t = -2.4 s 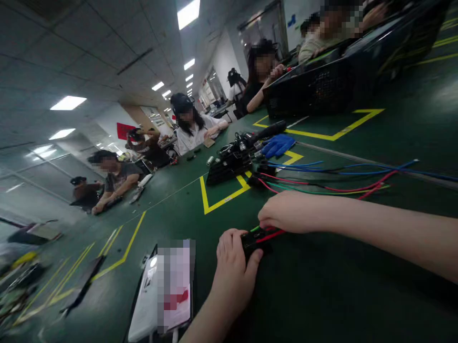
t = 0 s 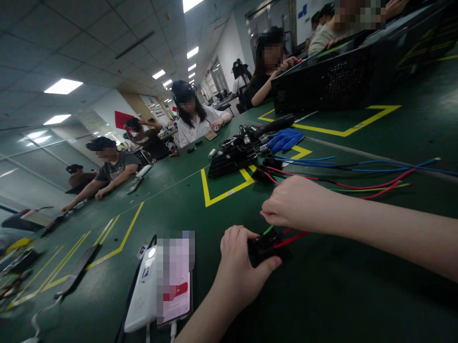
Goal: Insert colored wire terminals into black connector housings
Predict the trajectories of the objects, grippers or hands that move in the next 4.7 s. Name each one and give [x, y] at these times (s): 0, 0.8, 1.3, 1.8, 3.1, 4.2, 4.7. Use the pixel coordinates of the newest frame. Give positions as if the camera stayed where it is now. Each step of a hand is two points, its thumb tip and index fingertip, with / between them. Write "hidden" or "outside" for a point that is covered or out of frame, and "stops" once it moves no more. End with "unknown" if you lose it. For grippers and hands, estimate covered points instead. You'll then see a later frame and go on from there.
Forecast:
right hand: [264, 209]/[278, 216] [255, 214]/[270, 220] [275, 216]/[286, 221] [265, 211]/[275, 216] [272, 210]/[283, 217] [269, 210]/[280, 217] [277, 215]/[287, 224]

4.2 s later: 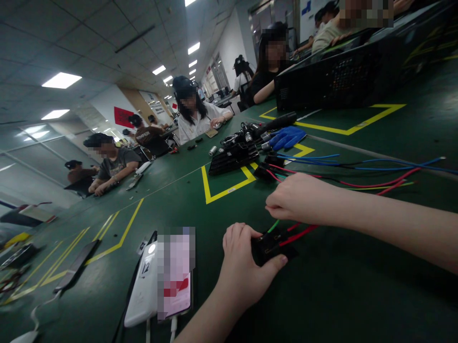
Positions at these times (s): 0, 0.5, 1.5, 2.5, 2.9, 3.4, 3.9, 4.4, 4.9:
green wire with metal terminal: [276, 224] [280, 227] [276, 223] [268, 228] [278, 229] [269, 229] [277, 227] [303, 195] [290, 212]
right hand: [271, 207]/[283, 214] [279, 212]/[290, 221] [273, 207]/[284, 216] [262, 209]/[272, 217] [276, 214]/[286, 222] [266, 210]/[277, 218] [275, 213]/[288, 222] [259, 234]/[269, 238] [261, 236]/[267, 240]

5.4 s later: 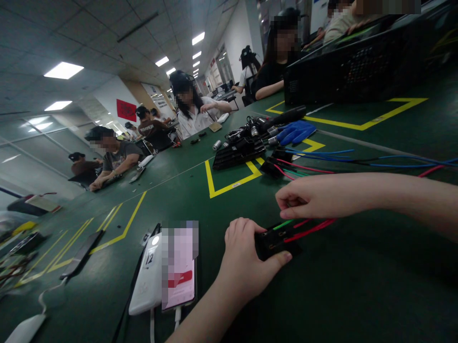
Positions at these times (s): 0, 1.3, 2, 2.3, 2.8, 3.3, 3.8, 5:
green wire with metal terminal: [286, 223] [278, 209] [277, 209] [272, 208] [277, 210] [270, 209] [281, 208] [273, 206]
right hand: [279, 219]/[291, 221] [262, 210]/[290, 221] [262, 210]/[286, 221] [254, 212]/[290, 229] [261, 208]/[285, 221] [260, 212]/[281, 226] [267, 208]/[288, 215] [262, 207]/[280, 216]

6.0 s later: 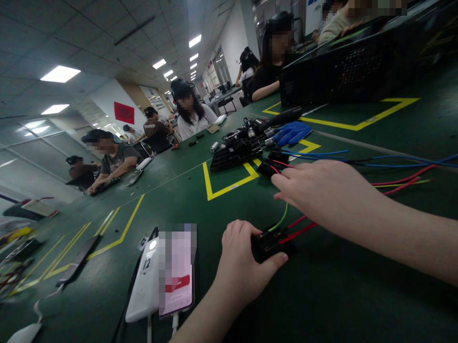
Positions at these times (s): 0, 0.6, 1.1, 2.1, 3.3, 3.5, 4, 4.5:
green wire with metal terminal: [286, 208] [291, 178] [276, 225] [276, 226] hidden hidden hidden hidden
right hand: [280, 195]/[280, 192] [269, 224]/[274, 223] [287, 215]/[291, 228] [263, 214]/[286, 221] [266, 228]/[287, 234] [266, 228]/[287, 234] [266, 225]/[282, 229] [264, 224]/[282, 230]

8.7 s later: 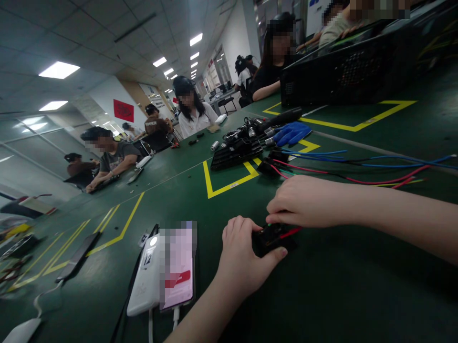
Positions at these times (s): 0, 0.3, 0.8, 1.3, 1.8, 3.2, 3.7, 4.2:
black connector housing with red wires: [266, 240] [266, 241] [266, 241] [266, 240] [266, 240] [265, 240] [265, 240] [257, 234]
green wire with metal terminal: hidden hidden hidden hidden hidden [274, 203] [263, 214] [262, 214]
left hand: [279, 251]/[260, 239] [280, 253]/[261, 241] [279, 250]/[261, 239] [279, 251]/[262, 239] [279, 250]/[262, 237] [278, 251]/[262, 239] [277, 252]/[263, 238] [270, 244]/[260, 229]
right hand: [268, 219]/[286, 224] [266, 221]/[286, 228] [265, 222]/[283, 228] [270, 222]/[290, 228] [268, 221]/[280, 225] [273, 197]/[286, 200] [270, 212]/[273, 218] [267, 228]/[278, 228]

